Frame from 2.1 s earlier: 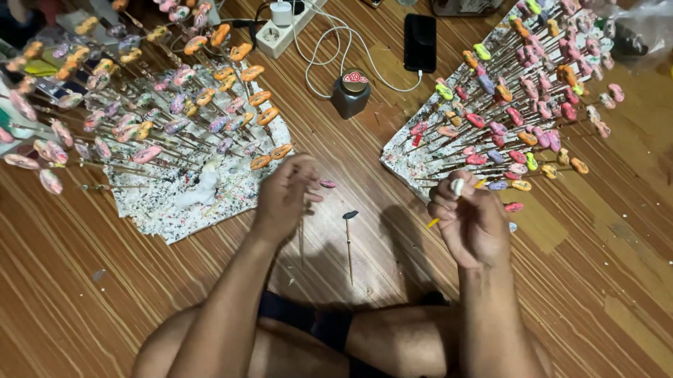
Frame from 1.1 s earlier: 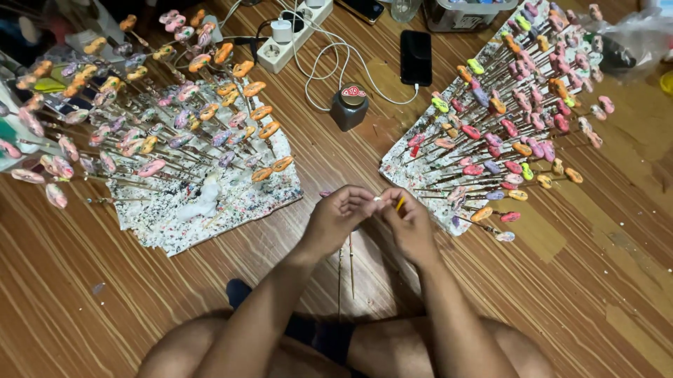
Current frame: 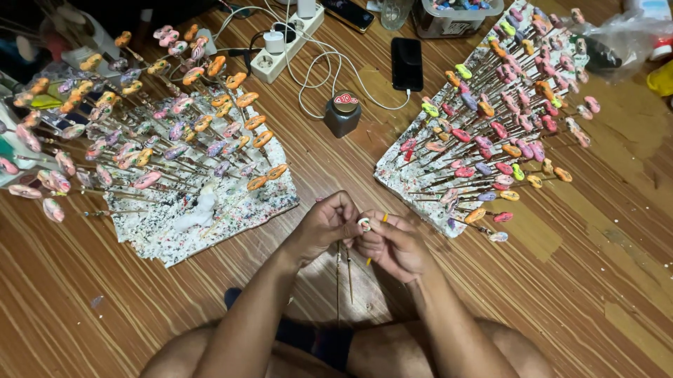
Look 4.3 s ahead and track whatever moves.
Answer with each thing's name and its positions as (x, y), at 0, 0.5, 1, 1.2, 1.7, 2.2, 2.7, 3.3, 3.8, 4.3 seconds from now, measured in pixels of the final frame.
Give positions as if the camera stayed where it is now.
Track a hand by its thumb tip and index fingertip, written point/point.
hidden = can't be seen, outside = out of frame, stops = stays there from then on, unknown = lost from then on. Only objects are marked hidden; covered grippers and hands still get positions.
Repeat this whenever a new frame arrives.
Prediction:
small yellow stick tool: (377, 238) (390, 223) (407, 221) (395, 223) (404, 216) (407, 219) (405, 216) (403, 215) (404, 214) (410, 212)
white and pink soft lure body: (364, 224) (370, 201) (369, 210) (375, 217) (369, 206) (369, 205) (369, 201) (371, 203) stops
left hand: (364, 227)/(347, 217) (373, 212)/(368, 196) (364, 216)/(364, 208) (369, 220)/(372, 214) (367, 209)/(367, 200) (365, 208)/(367, 199) (369, 206)/(361, 196) (368, 205)/(369, 201) (374, 212)/(373, 196) (373, 217)/(370, 197)
right hand: (372, 219)/(361, 223) (379, 208)/(369, 203) (373, 221)/(387, 213) (357, 229)/(366, 198) (368, 220)/(378, 188) (374, 214)/(376, 199) (376, 211)/(376, 207) (381, 207)/(380, 209) (383, 207)/(380, 207) (387, 206)/(386, 197)

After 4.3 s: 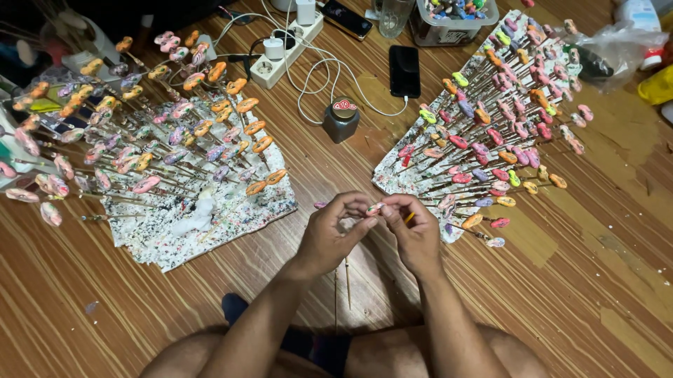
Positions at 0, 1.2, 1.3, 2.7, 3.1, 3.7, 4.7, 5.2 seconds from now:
small yellow stick tool: (409, 217) (397, 229) (395, 228) (385, 219) (367, 214) (400, 190) (402, 209) (404, 226)
white and pink soft lure body: (375, 209) (364, 209) (362, 209) (366, 211) (352, 206) stops
wooden skewer with mold tip: hidden hidden hidden hidden hidden hidden (367, 189) (376, 168)
white soft lure body: hidden hidden hidden hidden hidden hidden (333, 189) (330, 206)
left hand: (373, 222)/(369, 202) (361, 208)/(364, 200) (358, 206)/(362, 200) (340, 229)/(337, 210) (336, 217)/(333, 198) (340, 208)/(338, 190) (318, 184)/(338, 164) (333, 216)/(334, 191)
right hand: (386, 211)/(385, 202) (366, 220)/(367, 212) (366, 220)/(366, 214) (366, 219)/(368, 211) (353, 211)/(356, 204) (384, 184)/(396, 174) (388, 200)/(386, 194) (400, 237)/(397, 212)

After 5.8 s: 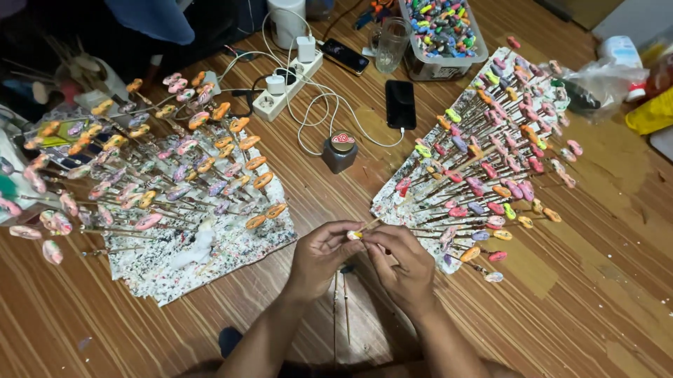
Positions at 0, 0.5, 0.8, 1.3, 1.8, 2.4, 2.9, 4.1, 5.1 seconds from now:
small yellow stick tool: (361, 236) (356, 238) (356, 238) (360, 244) (359, 236) (370, 241) (364, 248) (350, 265) (358, 244)
wooden skewer with mold tip: (408, 203) (422, 221) (429, 240) (427, 260) (409, 195) (427, 235) (422, 265) hidden (389, 315)
white soft lure body: (353, 235) (345, 235) (349, 233) (354, 240) (351, 234) (347, 233) (351, 241) (340, 261) (349, 238)
left hand: (358, 250)/(357, 227) (355, 245)/(351, 227) (357, 242)/(357, 225) (359, 249)/(364, 232) (359, 243)/(356, 223) (356, 240)/(360, 225) (355, 251)/(363, 232) (339, 268)/(356, 250) (350, 244)/(360, 232)
right hand: (368, 247)/(368, 237) (369, 245)/(361, 239) (365, 247)/(361, 241) (368, 249)/(361, 247) (366, 242)/(363, 237) (361, 246)/(369, 250) (370, 257)/(369, 248) (361, 273)/(361, 267) (372, 256)/(368, 254)

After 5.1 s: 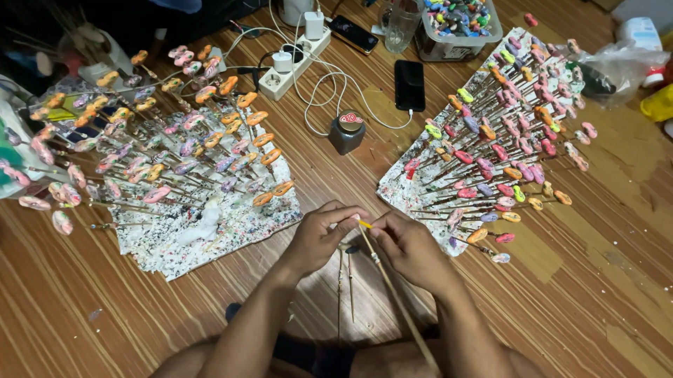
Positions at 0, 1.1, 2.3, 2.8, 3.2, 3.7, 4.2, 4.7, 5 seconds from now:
wooden skewer with mold tip: (394, 294) (439, 239) (352, 268) (394, 257) (370, 248) (348, 235) (354, 259) (350, 254) (326, 240)
left hand: (357, 223)/(367, 212) (379, 231)/(372, 207) (349, 219)/(351, 212) (354, 220)/(348, 209) (356, 223)/(349, 216) (355, 220)/(361, 201) (356, 221)/(359, 211) (354, 221)/(362, 209) (359, 225)/(359, 221)
right hand: (378, 237)/(375, 235) (372, 224)/(372, 214) (355, 230)/(353, 212) (357, 228)/(355, 203) (353, 235)/(356, 207) (350, 230)/(355, 220) (359, 224)/(360, 208) (354, 229)/(362, 216) (355, 229)/(369, 236)

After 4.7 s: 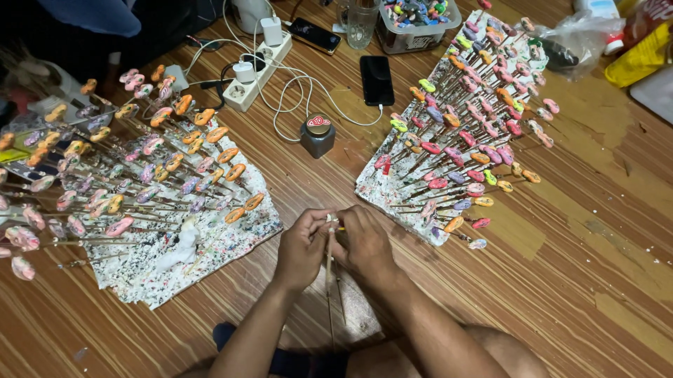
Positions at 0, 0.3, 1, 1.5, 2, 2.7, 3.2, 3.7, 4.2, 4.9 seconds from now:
small yellow stick tool: (341, 229) (342, 237) (366, 244) (376, 233) (369, 239) (365, 236) (359, 239) (349, 243) (347, 245) (373, 213)
wooden skewer with mold tip: (329, 257) (303, 247) (326, 243) (343, 198) (320, 245) (325, 230) (325, 235) (321, 233) (316, 240) (322, 287)
white soft lure body: (331, 218) (332, 220) (347, 246) (345, 237) (344, 241) (339, 226) (340, 233) (334, 232) (333, 226) (362, 199)
left hand: (328, 224)/(336, 211) (335, 227)/(335, 223) (317, 237)/(316, 236) (348, 246)/(343, 217) (360, 254)/(350, 231) (350, 239)/(345, 221) (349, 245)/(349, 223) (344, 244)/(340, 226) (320, 222)/(322, 214) (336, 245)/(331, 242)
right hand: (331, 232)/(337, 218) (331, 232)/(346, 237) (343, 264)/(328, 228) (350, 245)/(339, 226) (353, 234)/(352, 230) (353, 232)/(344, 224) (348, 233)/(336, 220) (341, 231)/(332, 226) (339, 229)/(337, 225) (364, 201)/(365, 199)

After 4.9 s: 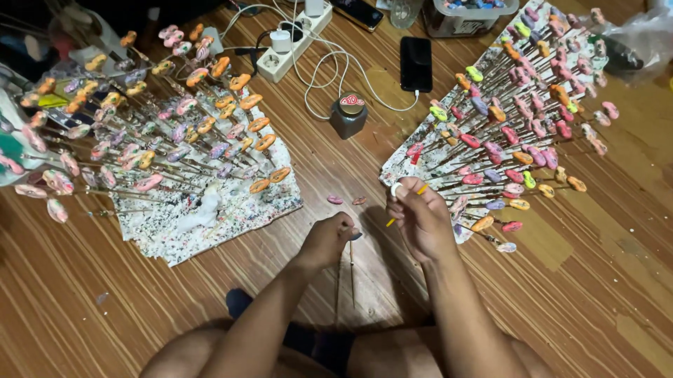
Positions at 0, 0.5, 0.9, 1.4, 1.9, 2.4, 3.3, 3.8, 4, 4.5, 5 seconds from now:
small yellow stick tool: (407, 206) (403, 197) (388, 208) (386, 208) (381, 236) (390, 231) (396, 213) (406, 214) (409, 213) (407, 211) (413, 204)
wooden skewer with mold tip: (340, 273) (337, 290) stops
white soft lure body: (396, 190) (378, 195) (361, 203) (359, 201) (366, 219) (372, 208) (373, 204) (375, 203) (373, 202) stops
left hand: (357, 233)/(352, 229) (350, 204)/(352, 206) (370, 209)/(361, 199) (365, 204)/(357, 200) (363, 218)/(358, 212) (363, 208)/(363, 199) (363, 209)/(366, 202) (367, 210)/(364, 208) (365, 208)/(360, 207) (367, 210)/(366, 204) (362, 203)/(364, 196)
right hand: (399, 192)/(400, 190) (382, 198)/(384, 196) (368, 210)/(368, 204) (366, 208)/(362, 200) (374, 216)/(367, 220) (383, 208)/(377, 213) (367, 215)/(364, 200) (370, 213)/(370, 198) (372, 209)/(372, 198) (370, 212)/(377, 199) (380, 201)/(381, 190)

